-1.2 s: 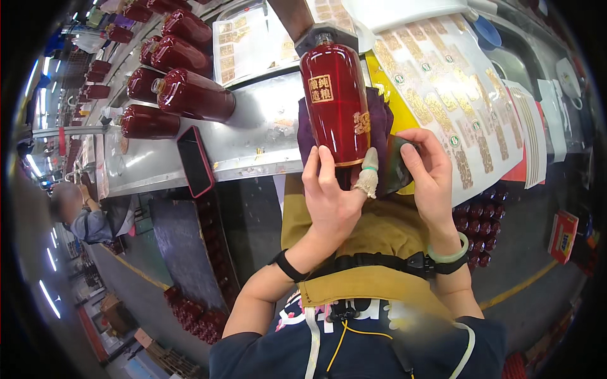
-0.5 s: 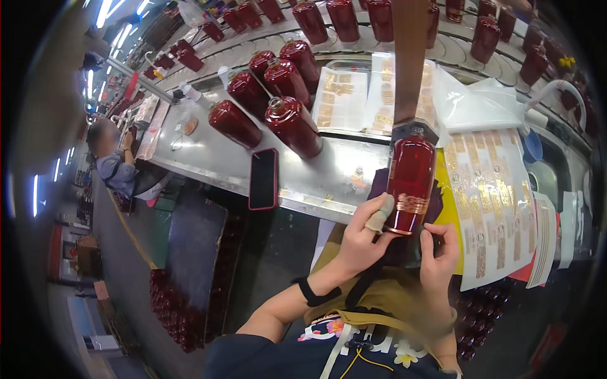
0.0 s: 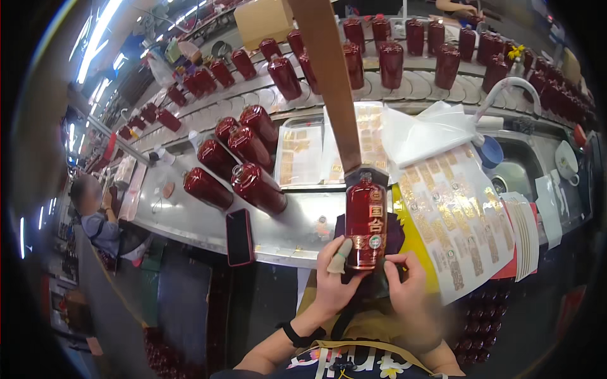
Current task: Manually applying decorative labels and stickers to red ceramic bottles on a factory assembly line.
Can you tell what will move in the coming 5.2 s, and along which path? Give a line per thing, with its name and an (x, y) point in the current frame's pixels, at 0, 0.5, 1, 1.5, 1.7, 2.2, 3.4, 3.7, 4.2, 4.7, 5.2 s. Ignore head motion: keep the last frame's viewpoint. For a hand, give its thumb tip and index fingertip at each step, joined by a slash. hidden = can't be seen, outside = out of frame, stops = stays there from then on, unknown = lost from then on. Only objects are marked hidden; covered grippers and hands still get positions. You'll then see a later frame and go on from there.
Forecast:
red ceramic bottle with gold labels: (365, 224) (365, 213) (363, 214) (361, 216) (364, 220) (364, 219) (369, 220) (368, 221) (368, 219) (364, 219) (381, 223)
dark flat scraper card: (381, 277) (383, 271) (381, 272) (380, 272) (380, 275) (382, 275) (371, 213) (386, 254) (384, 265) (410, 158) (450, 222)
left hand: (363, 266)/(349, 241) (362, 262)/(364, 245) (364, 267)/(377, 254) (358, 260)/(360, 239) (356, 265)/(351, 245) (357, 265)/(355, 254) (364, 263)/(345, 226) (361, 262)/(347, 220) (348, 244)/(342, 217) (304, 218)/(343, 199) (395, 209)/(390, 199)
right hand: (387, 263)/(389, 260) (385, 261)/(387, 257) (385, 262)/(387, 259) (386, 257)/(388, 254) (386, 261)/(388, 257) (390, 261)/(391, 258) (391, 208)/(386, 203) (402, 258)/(395, 253) (401, 265)/(392, 262) (418, 163)/(414, 150) (433, 222)/(437, 204)

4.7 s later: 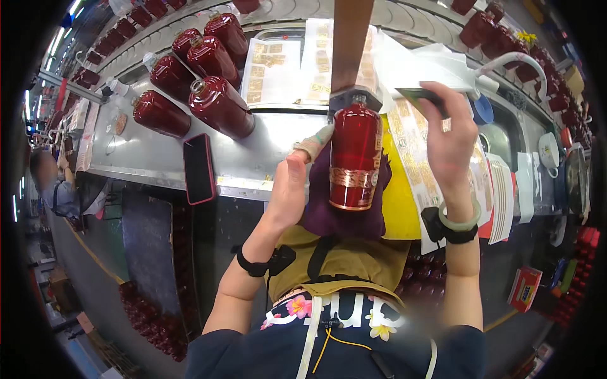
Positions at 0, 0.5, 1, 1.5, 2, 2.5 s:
red ceramic bottle with gold labels: (356, 154) (368, 159) (357, 157) (355, 164) (499, 251) (407, 338)
dark flat scraper card: (417, 95) (447, 173) (381, 103) (373, 96) (519, 253) hidden
left hand: (284, 150)/(326, 127) (387, 147)/(377, 133) (339, 159)/(319, 133) (375, 151)/(366, 142) (458, 264)/(487, 159) (451, 193)/(464, 174)
right hand: (424, 102)/(424, 87) (428, 169)/(435, 151) (378, 106)/(379, 98) (360, 100)/(362, 95) (512, 263)/(505, 242) (414, 345)/(411, 348)

